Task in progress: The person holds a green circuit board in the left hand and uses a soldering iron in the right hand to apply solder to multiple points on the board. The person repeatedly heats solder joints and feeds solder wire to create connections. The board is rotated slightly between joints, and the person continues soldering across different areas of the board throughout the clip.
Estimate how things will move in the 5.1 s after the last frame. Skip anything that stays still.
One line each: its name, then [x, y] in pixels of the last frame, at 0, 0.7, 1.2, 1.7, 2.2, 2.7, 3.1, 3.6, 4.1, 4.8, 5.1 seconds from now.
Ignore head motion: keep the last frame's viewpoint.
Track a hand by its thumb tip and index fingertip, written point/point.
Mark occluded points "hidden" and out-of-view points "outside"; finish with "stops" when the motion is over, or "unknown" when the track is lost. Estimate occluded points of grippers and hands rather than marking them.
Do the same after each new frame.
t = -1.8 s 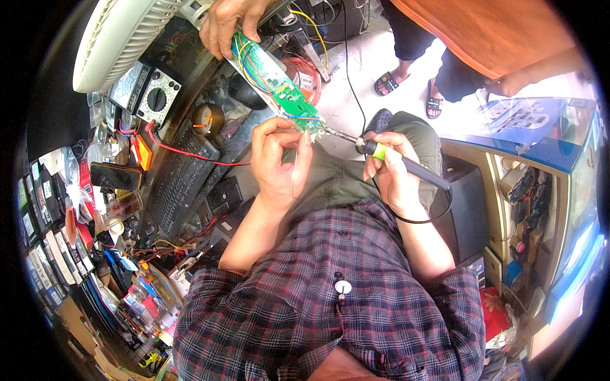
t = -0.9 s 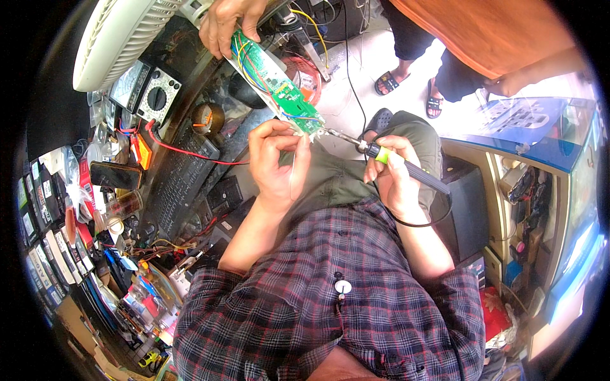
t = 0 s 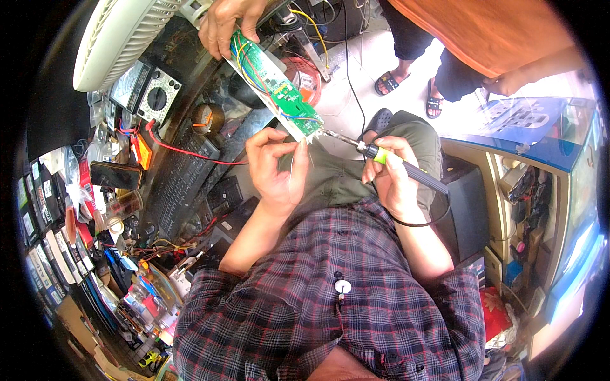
green and black soldering iron: [386, 157] [385, 157] [383, 157] [383, 157] [385, 160] [382, 158] [382, 159] [402, 192] [374, 146] [368, 145] [363, 132]
thin solder wire: [292, 170] [294, 169] [295, 169] [291, 169] [289, 169] [289, 168] [287, 168] [277, 186] [303, 198] [305, 178] [299, 169]
left hand: [301, 143]/[292, 146] [305, 138]/[294, 140] [305, 138]/[296, 141] [302, 138]/[293, 141] [299, 137]/[290, 141] [298, 137]/[290, 140] [295, 137]/[288, 140] [289, 167]/[280, 167] [316, 188]/[310, 184] [330, 175]/[322, 164] [323, 168]/[316, 154]
right hand: [389, 157]/[377, 142] [388, 156]/[376, 141] [387, 157]/[374, 141] [386, 157]/[374, 141] [388, 160]/[375, 143] [384, 159]/[373, 143] [385, 160]/[372, 144] [388, 218]/[406, 186] [360, 148]/[364, 124] [346, 165]/[348, 151] [335, 157]/[340, 135]

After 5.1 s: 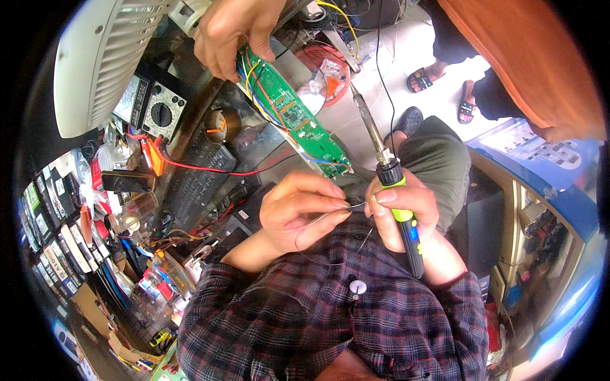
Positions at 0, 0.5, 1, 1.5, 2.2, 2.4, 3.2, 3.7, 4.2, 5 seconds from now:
green and black soldering iron: [394, 186] [395, 174] [400, 174] [388, 175] [387, 174] [386, 173] stops
thin solder wire: [319, 218] [306, 209] [263, 182] [271, 186] [276, 186] [278, 186] stops
left hand: [345, 214]/[339, 203] [336, 201]/[330, 192] [286, 141]/[275, 140] [295, 142]/[282, 143] [295, 140]/[285, 143] [295, 139]/[286, 141] [295, 138]/[288, 141] stops
right hand: [359, 205]/[368, 194] [365, 206]/[373, 172] [402, 188]/[400, 157] [388, 187]/[385, 158] [385, 185]/[383, 157] [385, 185]/[382, 156] [383, 185]/[381, 157] stops

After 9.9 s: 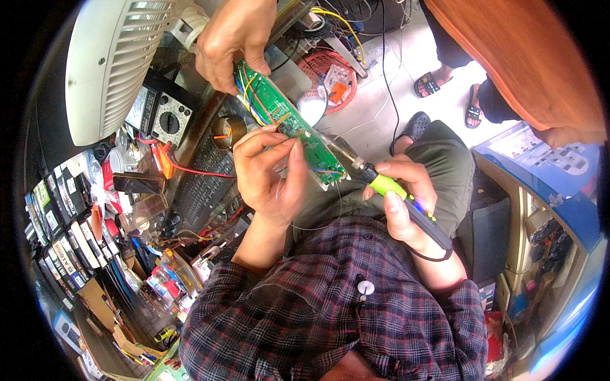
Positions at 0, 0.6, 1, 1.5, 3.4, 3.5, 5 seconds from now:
green and black soldering iron: [383, 184] [376, 207] [356, 221] [400, 216] [362, 200] [361, 200] [357, 215]
thin solder wire: [277, 192] [293, 240] [283, 240] [246, 189] [260, 181] stops
left hand: [297, 144]/[291, 143] [332, 223]/[326, 218] [320, 240]/[314, 235] [274, 157]/[266, 155] [285, 148]/[274, 148] stops
right hand: [380, 197]/[379, 167] [348, 230]/[349, 222] [336, 235]/[327, 234] [386, 233]/[409, 176] [349, 198]/[354, 178] [348, 198]/[353, 178] [348, 214]/[351, 190]

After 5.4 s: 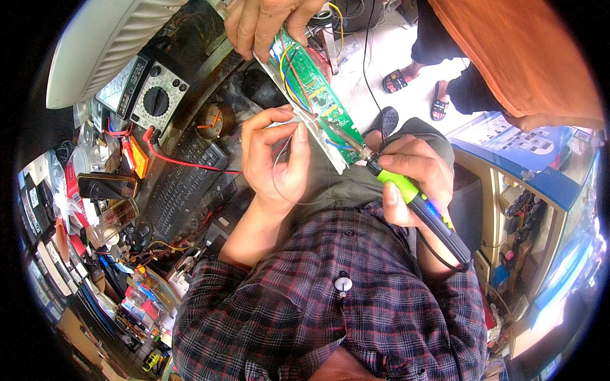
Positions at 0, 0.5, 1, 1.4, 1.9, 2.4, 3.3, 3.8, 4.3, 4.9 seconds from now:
green and black soldering iron: [394, 182] [379, 198] [368, 202] [386, 203] [381, 198] [382, 198] [380, 198] stops
right hand: [381, 183]/[387, 158] [361, 192]/[365, 175] [352, 195]/[357, 184] [365, 200]/[375, 179] [363, 193]/[371, 174] [365, 192]/[373, 173] [362, 193]/[369, 173] [361, 195]/[368, 174] [360, 192]/[367, 173] [360, 197]/[365, 180]

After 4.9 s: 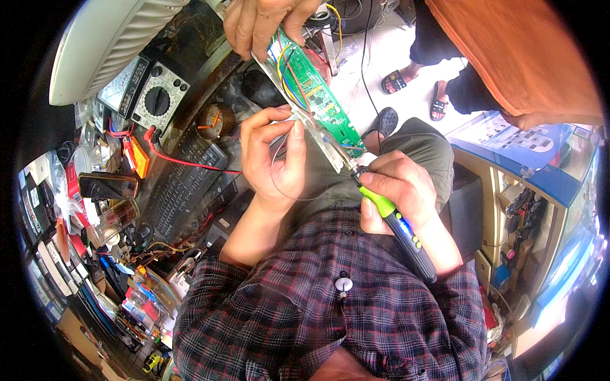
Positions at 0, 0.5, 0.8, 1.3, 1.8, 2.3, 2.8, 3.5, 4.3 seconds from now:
green and black soldering iron: [376, 198] [377, 195] [380, 210] [439, 214] [417, 181] [403, 190] [416, 150] [423, 123] [387, 157]
thin solder wire: [272, 165] [271, 164] [264, 171] [290, 211] [318, 221] [334, 225] [275, 177] [292, 177] [312, 169]
left hand: [295, 127]/[290, 124] [295, 127]/[290, 123] [286, 134]/[280, 131] [319, 190]/[312, 187] [344, 204]/[342, 200] [371, 211]/[371, 204] [308, 144]/[298, 141] [335, 169]/[326, 151] [338, 175]/[334, 157]
right hand: [358, 194]/[363, 176] [359, 189]/[364, 170] [358, 208]/[364, 187] [416, 249]/[445, 213] [387, 183]/[404, 158] [375, 208]/[380, 203] [382, 170]/[392, 139] [381, 168]/[400, 117] [341, 181]/[349, 159]

